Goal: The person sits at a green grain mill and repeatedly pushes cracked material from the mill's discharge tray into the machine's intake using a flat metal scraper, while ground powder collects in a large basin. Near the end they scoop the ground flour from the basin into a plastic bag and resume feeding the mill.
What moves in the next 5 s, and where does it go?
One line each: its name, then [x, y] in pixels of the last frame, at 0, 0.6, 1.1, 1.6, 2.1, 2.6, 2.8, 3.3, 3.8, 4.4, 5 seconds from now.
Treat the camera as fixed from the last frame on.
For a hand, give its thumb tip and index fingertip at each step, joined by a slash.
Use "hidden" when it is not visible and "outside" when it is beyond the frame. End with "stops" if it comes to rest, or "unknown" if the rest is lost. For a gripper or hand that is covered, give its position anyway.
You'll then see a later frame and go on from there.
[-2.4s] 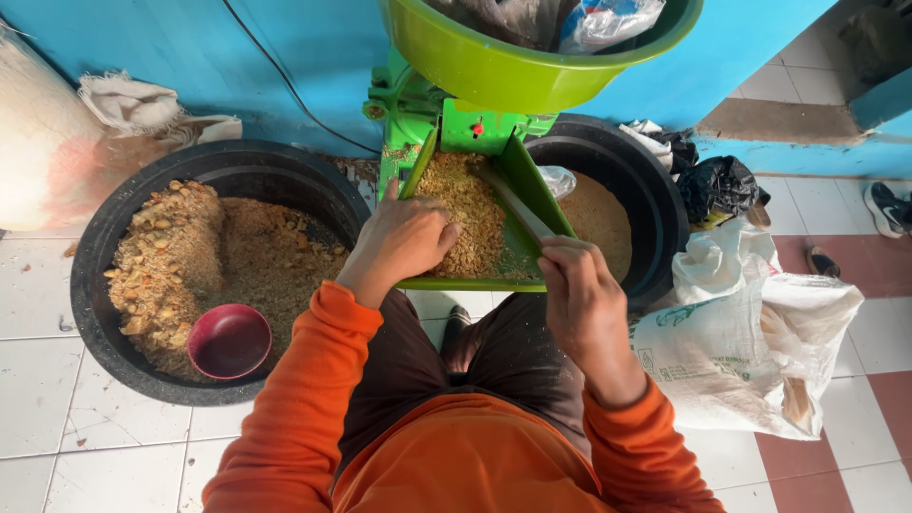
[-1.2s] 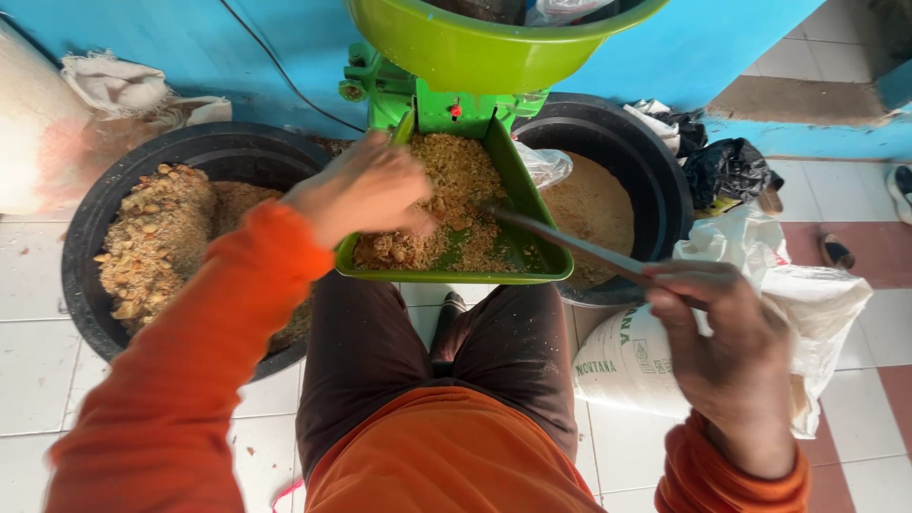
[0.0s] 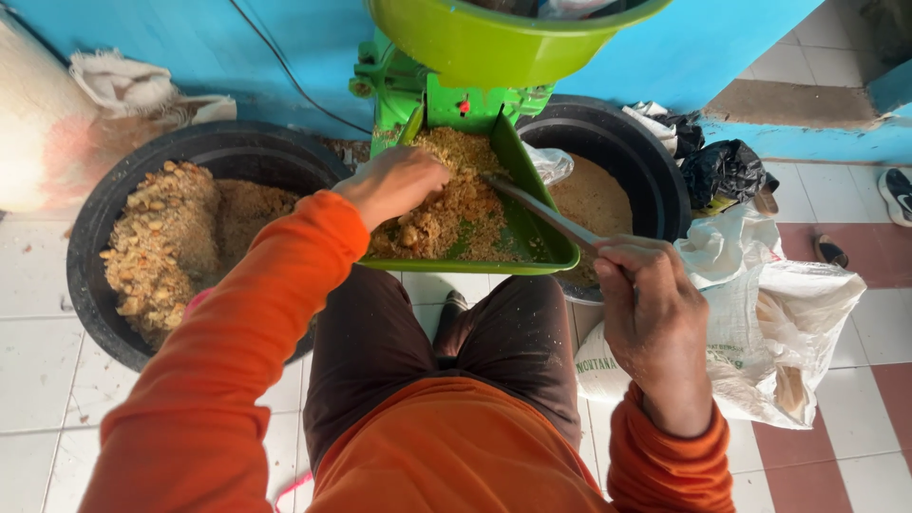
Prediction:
long wooden spatula: [559, 222] [535, 214] [550, 192] [515, 187] [525, 198] [507, 197] [506, 193] [583, 242] [530, 194] [558, 231] [510, 190]
left hand: [425, 174]/[430, 184] [392, 184]/[387, 196] [408, 183]/[409, 189] [417, 174]/[429, 173] [430, 183]/[426, 186] [427, 178]/[437, 181] [426, 174]/[441, 176] [442, 189]/[428, 202] [437, 234]/[432, 222] [418, 185]/[419, 179] [427, 186]/[424, 179]
right hand: [601, 259]/[616, 256] [568, 250]/[580, 248] [585, 224]/[599, 222] [528, 230]/[537, 223] [545, 241]/[553, 236] [519, 249]/[529, 244] [519, 245]/[526, 239] [633, 270]/[648, 267] [562, 234]/[571, 232] [608, 283]/[620, 280] [520, 235]/[528, 228]

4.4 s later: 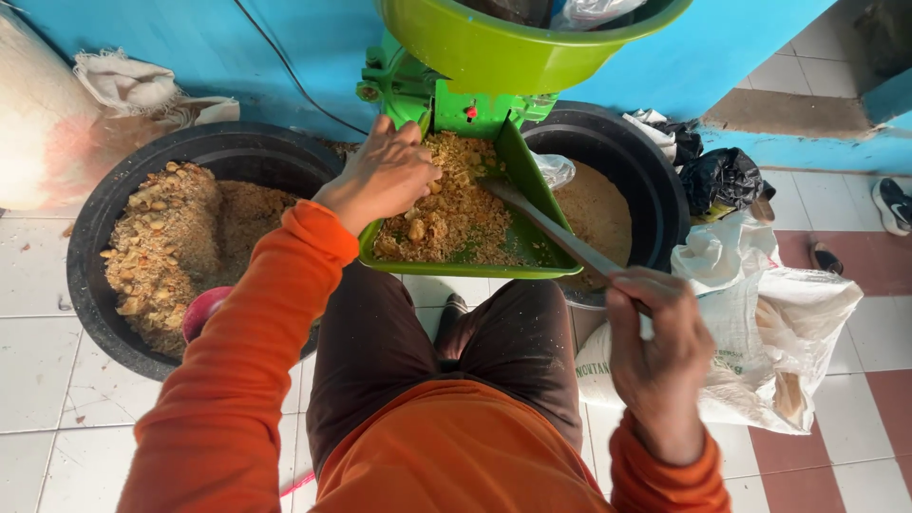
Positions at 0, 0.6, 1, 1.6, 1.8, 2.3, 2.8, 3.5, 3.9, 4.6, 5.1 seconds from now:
long wooden spatula: [561, 237] [513, 195] [557, 237] [531, 210] [522, 205] [512, 195] [506, 191] [505, 189] [501, 187] [502, 188] [526, 190]
left hand: [420, 189]/[421, 183] [429, 189]/[427, 183] [460, 156]/[444, 144] [440, 179]/[430, 170] [438, 181]/[430, 171] [429, 185]/[421, 173] [424, 184]/[416, 174] [415, 183]/[421, 169] stops
right hand: [611, 289]/[623, 285] [523, 240]/[530, 233] [596, 283]/[607, 280] [553, 247]/[561, 243] [547, 249]/[558, 244] [519, 235]/[529, 229] [507, 231]/[516, 223] [504, 232]/[512, 218] [500, 229]/[505, 216] [504, 227]/[511, 215] [540, 217]/[550, 214]

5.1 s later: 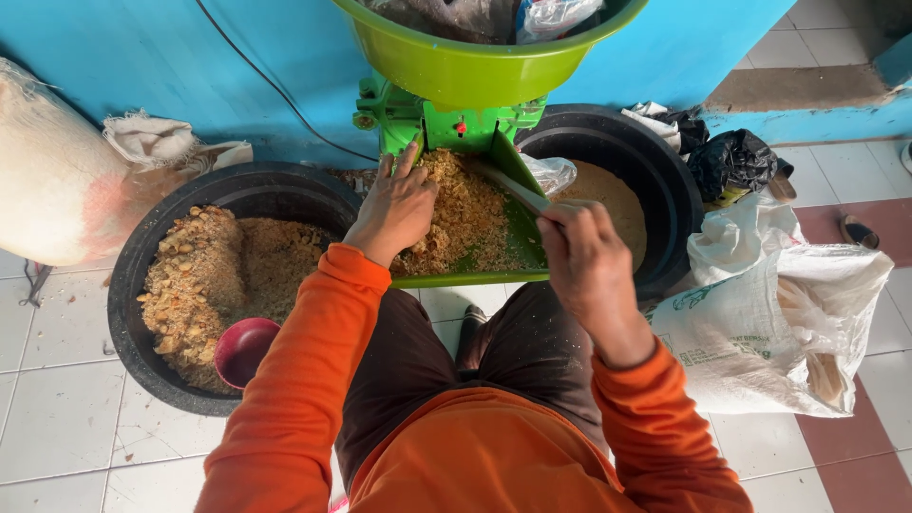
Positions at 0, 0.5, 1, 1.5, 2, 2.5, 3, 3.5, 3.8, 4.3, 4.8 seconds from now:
long wooden spatula: [526, 195] [510, 194] [506, 194] [509, 194] [525, 197] [587, 249] [520, 195] [505, 192] [506, 192] [531, 203] [547, 215]
left hand: [421, 199]/[427, 190] [423, 200]/[428, 191] [419, 200]/[422, 197] [418, 202]/[427, 189] [421, 202]/[426, 193] [424, 198]/[431, 194] [427, 201]/[428, 201] [431, 201]/[430, 202] [428, 199]/[428, 203] [429, 203]/[431, 184] [432, 200]/[444, 182]
right hand: [543, 220]/[553, 216] [513, 228]/[520, 216] [507, 230]/[513, 218] [519, 228]/[523, 215] [552, 228]/[561, 219] [632, 266]/[651, 256] [543, 227]/[550, 222] [511, 231]/[516, 218] [510, 231]/[516, 218] [559, 235]/[565, 230] [587, 253]/[595, 246]

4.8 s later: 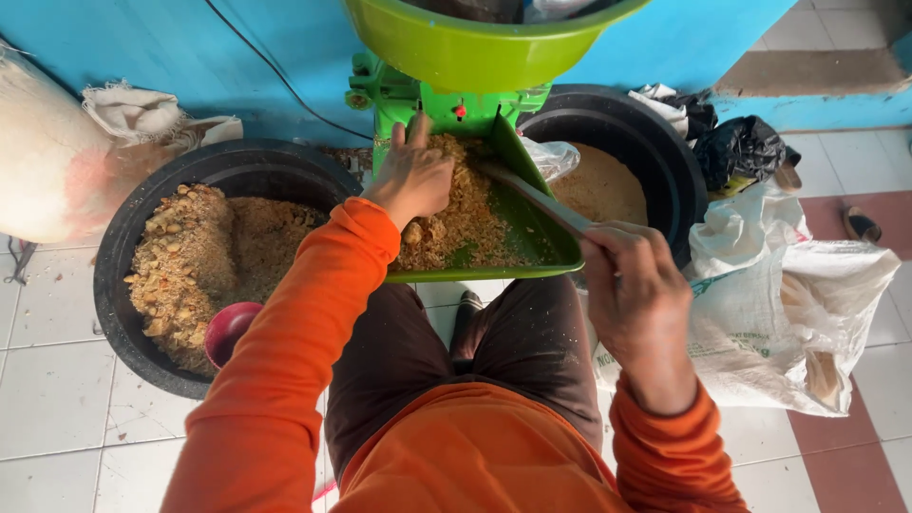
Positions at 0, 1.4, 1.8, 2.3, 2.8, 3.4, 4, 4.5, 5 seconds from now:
long wooden spatula: [549, 205] [567, 233] [517, 191] [592, 208] [502, 134] [476, 99] [496, 107] [484, 109] [468, 117]
left hand: [429, 183]/[442, 164] [418, 192]/[439, 171] [399, 218]/[415, 209] [452, 178]/[458, 153] [509, 159]/[512, 153] [493, 115]/[485, 116] [511, 124]/[498, 119] [496, 133]/[482, 127] [482, 144]/[469, 138]
right hand: [589, 246]/[597, 240] [612, 266]/[625, 260] [540, 238]/[544, 229] [667, 248]/[683, 246] [566, 212]/[584, 192] [466, 246]/[439, 256] [454, 268]/[424, 274] [474, 248]/[438, 248] [500, 230]/[461, 226]

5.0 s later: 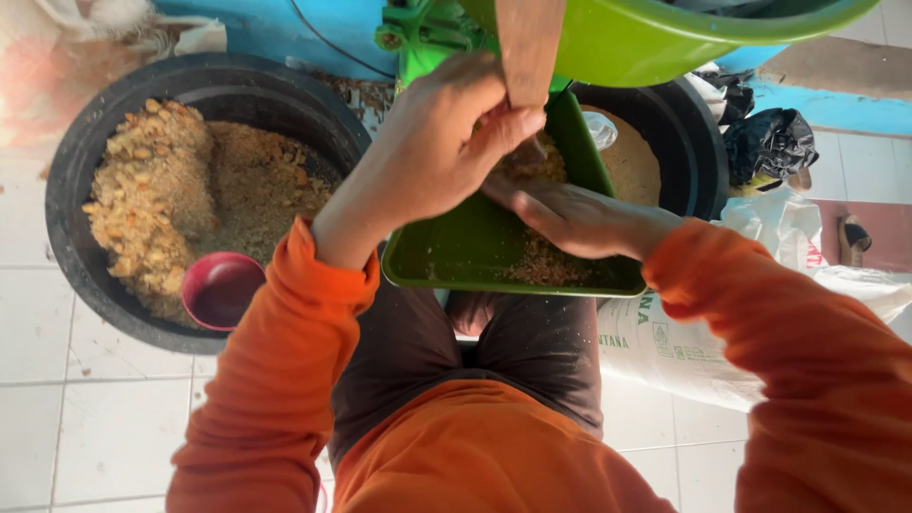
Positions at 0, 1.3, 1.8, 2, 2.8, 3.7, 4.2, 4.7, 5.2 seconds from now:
long wooden spatula: [526, 86] [510, 97] [497, 98] [489, 101] [504, 105] [644, 188] [608, 162] [597, 161] [634, 201]
left hand: [537, 123]/[520, 110] [523, 125]/[514, 114] [515, 125]/[510, 103] [504, 130]/[497, 112] [516, 138]/[496, 124] [464, 152]/[468, 146] [463, 154]/[464, 140] [458, 145]/[468, 135] [410, 146]/[413, 135]
right hand: [531, 216]/[478, 198] [530, 246]/[588, 283] [523, 272]/[517, 248] [531, 190]/[538, 193] [542, 221]/[544, 205] [719, 195]/[735, 194] [642, 183]/[685, 182] [641, 182]/[697, 186] [757, 251]/[777, 261]

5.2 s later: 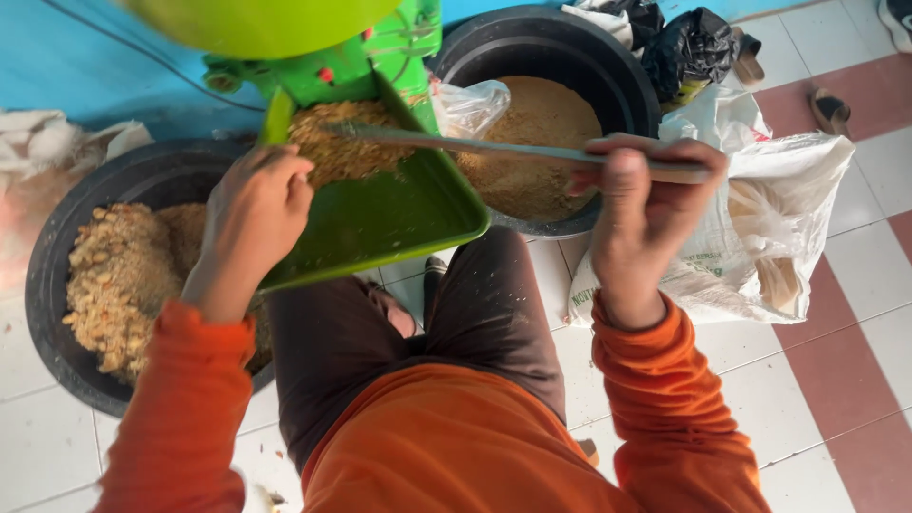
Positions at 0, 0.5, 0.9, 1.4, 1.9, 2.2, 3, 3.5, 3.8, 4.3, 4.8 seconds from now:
long wooden spatula: [506, 150] [605, 167] [507, 166] [491, 151] [501, 160] [463, 148] [479, 152] [488, 155] [470, 156] [478, 160] [461, 212]
clear plastic bag: [469, 108] [469, 108] [469, 108] [469, 108] [469, 108] [467, 105] [458, 116] [460, 117] [465, 115] [449, 124] [452, 122]
left hand: [305, 171]/[307, 161] [451, 261]/[451, 221] [477, 322]/[489, 273] [468, 334]/[477, 286] [475, 146]/[474, 147] [465, 126]/[482, 116] [452, 119]/[456, 119] [453, 136]/[459, 136] [452, 132]/[468, 133] [443, 157]/[453, 149] [437, 143]/[451, 140]
right hand: [630, 156]/[660, 160] [688, 180]/[679, 190] [551, 142]/[544, 156] [538, 133]/[539, 145] [562, 143]/[559, 156] [466, 110]/[457, 108] [433, 105]/[428, 107] [528, 136]/[531, 149] [485, 135]/[480, 143] [506, 142]/[506, 153] [473, 225]/[477, 214]

